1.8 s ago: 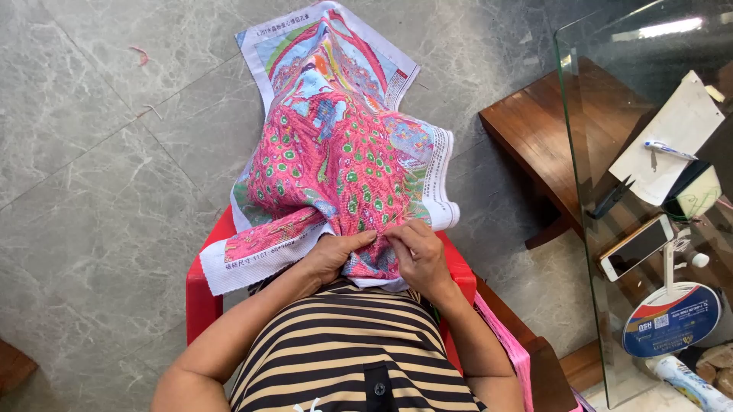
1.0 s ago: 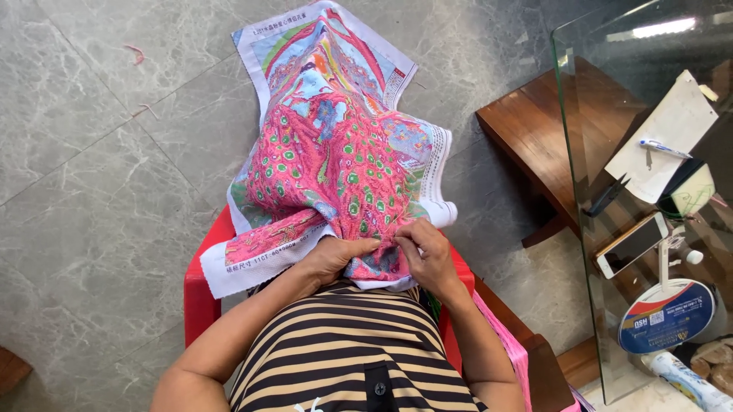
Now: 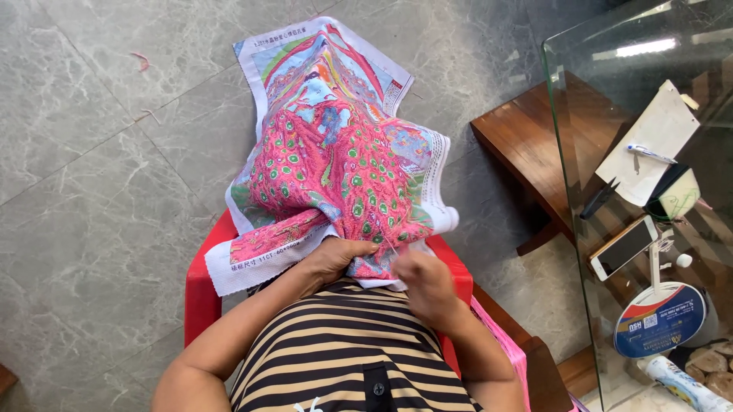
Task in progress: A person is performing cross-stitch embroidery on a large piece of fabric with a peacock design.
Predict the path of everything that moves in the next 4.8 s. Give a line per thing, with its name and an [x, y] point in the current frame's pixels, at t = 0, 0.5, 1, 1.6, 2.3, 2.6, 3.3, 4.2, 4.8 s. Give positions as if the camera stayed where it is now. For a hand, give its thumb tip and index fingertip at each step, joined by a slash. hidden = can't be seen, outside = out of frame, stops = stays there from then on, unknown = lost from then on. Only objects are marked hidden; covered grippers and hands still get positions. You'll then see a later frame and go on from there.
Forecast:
needle with pink thread: [394, 252] [528, 394] [392, 229] [393, 229] [394, 227] [393, 227] [385, 234] [568, 163] [395, 237]
left hand: [373, 251]/[375, 241] [376, 247]/[380, 236] [377, 234]/[381, 231] [377, 235]/[380, 231] [383, 226]/[384, 227] [381, 230]/[382, 229] [385, 246]/[387, 237] [380, 257]/[381, 248] [379, 243]/[383, 238]
right hand: [404, 268]/[400, 278] [543, 368]/[537, 364] [397, 232]/[393, 228] [396, 230]/[392, 230] [399, 229]/[396, 227] [397, 230]/[395, 226] [388, 230]/[388, 230] [611, 133]/[602, 138] [400, 241]/[397, 236]

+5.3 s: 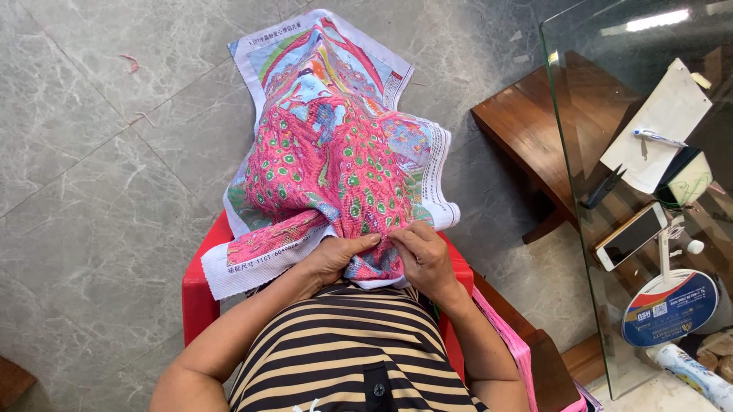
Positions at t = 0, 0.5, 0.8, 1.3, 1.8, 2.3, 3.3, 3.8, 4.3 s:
needle with pink thread: [386, 235] [386, 232] [387, 232] [387, 232] [383, 235] [381, 235] [372, 238] [529, 407] [407, 246]
right hand: [392, 237]/[389, 236] [392, 236]/[389, 238] [392, 234]/[387, 235] [393, 234]/[388, 235] [387, 234]/[385, 236] [383, 236]/[383, 234] [380, 242]/[376, 242] [561, 381]/[577, 396] [415, 252]/[409, 250]

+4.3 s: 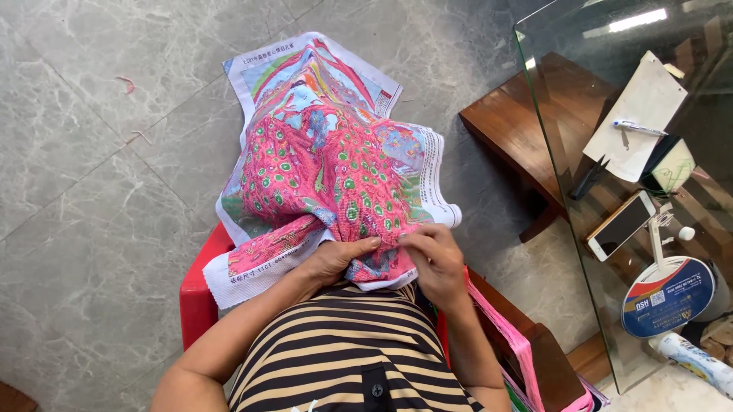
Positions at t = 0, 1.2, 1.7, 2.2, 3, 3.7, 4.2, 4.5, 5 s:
needle with pink thread: [396, 241] [385, 232] [382, 231] [385, 231] [374, 214] [425, 198] [379, 232] stops
left hand: [377, 245]/[382, 236] [376, 233]/[382, 229] [376, 232]/[382, 229] [376, 235]/[381, 230] [375, 258]/[378, 251] [371, 243]/[377, 237] stops
right hand: [405, 246]/[398, 245] [391, 234]/[388, 234] [385, 233]/[384, 232] [388, 234]/[386, 231] [386, 207]/[380, 213] [440, 190]/[431, 188] [387, 235]/[380, 232] [388, 234]/[381, 234] [382, 234]/[378, 233]

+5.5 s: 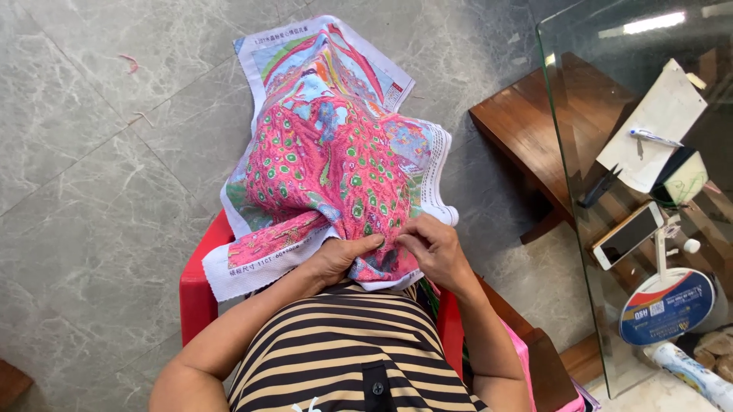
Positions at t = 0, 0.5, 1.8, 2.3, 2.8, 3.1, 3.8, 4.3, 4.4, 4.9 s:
needle with pink thread: [395, 239] [374, 232] [392, 241] [392, 240] [395, 239] [395, 238] [396, 236] stops
right hand: [397, 235]/[396, 235] [381, 237]/[379, 238] [395, 246]/[393, 239] [397, 244]/[393, 242] [400, 241]/[395, 242] [400, 241]/[394, 241] [397, 239]/[396, 240] [398, 232]/[396, 232] stops

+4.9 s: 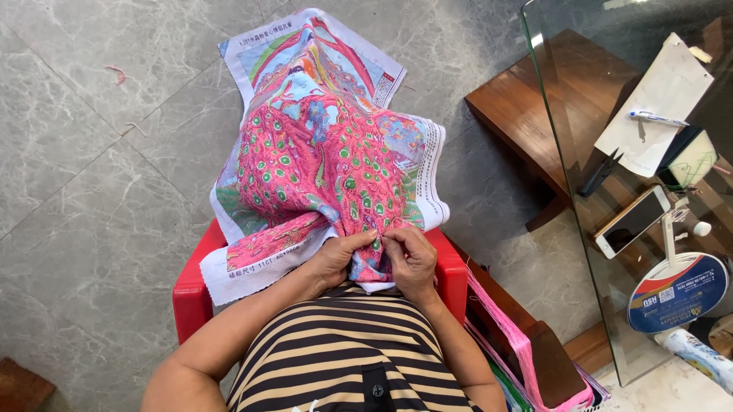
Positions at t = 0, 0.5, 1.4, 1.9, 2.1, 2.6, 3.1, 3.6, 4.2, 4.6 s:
needle with pink thread: [381, 235] [383, 240] [364, 232] [398, 196] [480, 147] [403, 229] [377, 236] stops
left hand: [377, 234]/[380, 228] [379, 248]/[382, 236] [367, 253]/[370, 243] [367, 258]/[371, 247] [366, 257]/[370, 249] [367, 240]/[373, 234] [365, 244]/[370, 237] stops
right hand: [384, 235]/[384, 234] [384, 240]/[385, 239] [367, 236]/[368, 240] [418, 162]/[410, 169] [558, 121]/[539, 123] [414, 227]/[409, 224] [381, 238]/[375, 235] stops

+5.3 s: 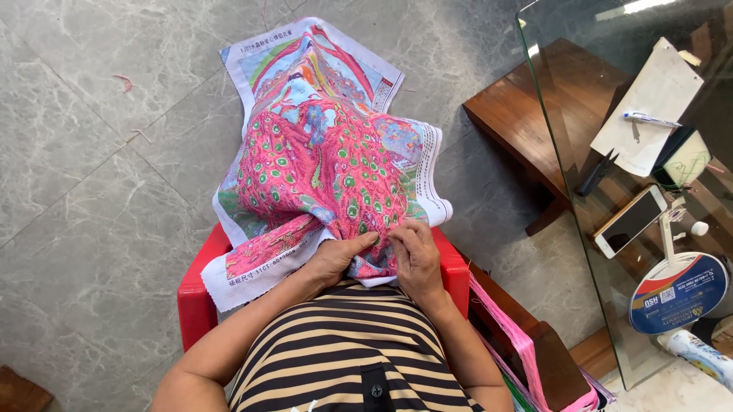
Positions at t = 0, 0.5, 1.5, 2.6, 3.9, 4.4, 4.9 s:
pink peacock cross-stitch fabric: [320, 161] [319, 161] [321, 163] [320, 162] [322, 169] [312, 198] [312, 210]
needle with pink thread: [388, 235] [383, 233] [385, 233] [387, 234] [388, 234] [382, 257] [380, 276]
left hand: [370, 238]/[375, 234] [372, 239]/[376, 233] [373, 248]/[376, 241] [372, 242]/[376, 235] [382, 246]/[380, 237] [364, 261]/[387, 250] [362, 273]/[391, 264]
right hand: [393, 235]/[389, 235] [390, 238]/[383, 233] [396, 237]/[386, 236] [394, 239]/[386, 237] [393, 237]/[389, 237] [392, 268]/[387, 269] [388, 285]/[380, 281]

